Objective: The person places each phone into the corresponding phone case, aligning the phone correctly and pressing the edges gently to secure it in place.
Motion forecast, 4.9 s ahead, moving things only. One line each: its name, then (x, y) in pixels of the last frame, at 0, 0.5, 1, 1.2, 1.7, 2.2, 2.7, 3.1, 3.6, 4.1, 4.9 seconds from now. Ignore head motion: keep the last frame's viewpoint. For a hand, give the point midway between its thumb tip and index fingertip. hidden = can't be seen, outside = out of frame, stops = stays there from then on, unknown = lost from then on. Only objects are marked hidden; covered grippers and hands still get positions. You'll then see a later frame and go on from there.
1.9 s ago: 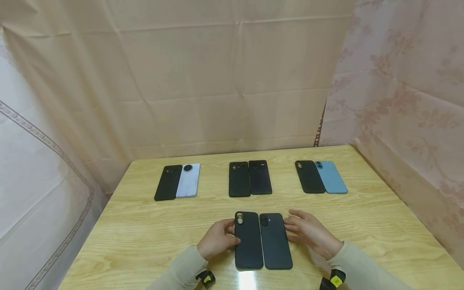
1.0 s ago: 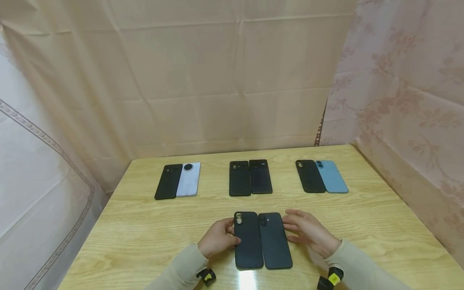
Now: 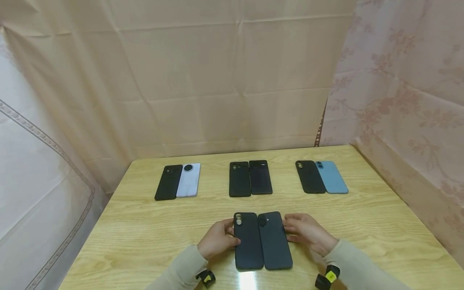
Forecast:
black phone case: (248, 241) (248, 240) (248, 238) (248, 237) (246, 233) (244, 230) (242, 230) (240, 229) (234, 224) (232, 218) (243, 213)
dark gray smartphone: (275, 240) (274, 239) (274, 239) (274, 238) (272, 232) (270, 227) (274, 217) (271, 216) (268, 212) stops
left hand: (239, 230) (239, 232) (240, 228) (241, 227) (239, 222) (236, 220) (233, 219) (231, 218) (224, 213) (222, 207) (233, 202)
right hand: (285, 219) (282, 223) (280, 224) (280, 223) (277, 218) (277, 210) (281, 201) (278, 202) (279, 198) (276, 195) (269, 196)

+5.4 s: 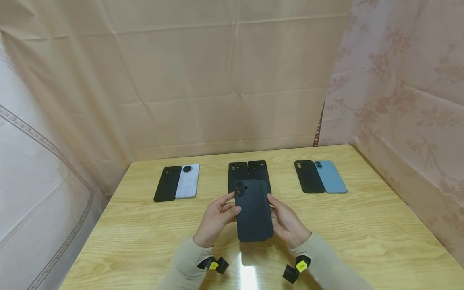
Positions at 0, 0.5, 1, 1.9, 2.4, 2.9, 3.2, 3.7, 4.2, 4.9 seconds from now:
left hand: (240, 199) (243, 198) (244, 198) (244, 198) (245, 197) (245, 197) (245, 199) (244, 198) (242, 195) (242, 184)

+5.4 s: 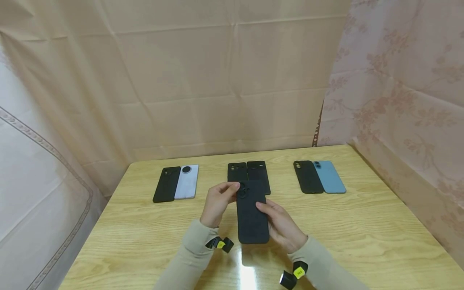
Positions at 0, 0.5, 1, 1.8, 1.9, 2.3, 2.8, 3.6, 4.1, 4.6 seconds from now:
black phone case: (252, 212) (252, 213) (255, 209) (264, 198) (265, 198) (265, 199) (265, 198) (266, 195) (266, 195) (261, 191)
left hand: (240, 184) (240, 185) (243, 188) (253, 216) (254, 219) (254, 222) (254, 220) (257, 219) (255, 215) (246, 207)
right hand: (255, 199) (254, 199) (258, 196) (269, 188) (270, 187) (270, 186) (270, 186) (272, 184) (273, 184) (269, 186)

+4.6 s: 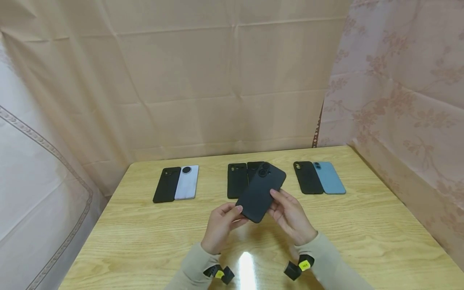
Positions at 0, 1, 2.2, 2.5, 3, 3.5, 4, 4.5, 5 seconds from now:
left hand: (245, 207) (236, 200) (230, 190) (227, 187) (231, 191) (235, 195) (236, 197) stops
right hand: (269, 186) (278, 181) (273, 186) (276, 184) stops

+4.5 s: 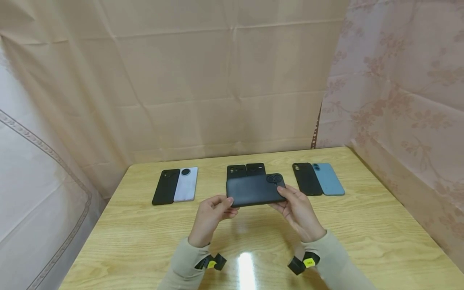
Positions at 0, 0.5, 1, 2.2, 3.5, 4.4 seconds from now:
left hand: (235, 201) (235, 201) (235, 202) (234, 198) (227, 194) (226, 194)
right hand: (277, 184) (277, 184) (277, 185) (276, 185) (270, 189) (269, 191)

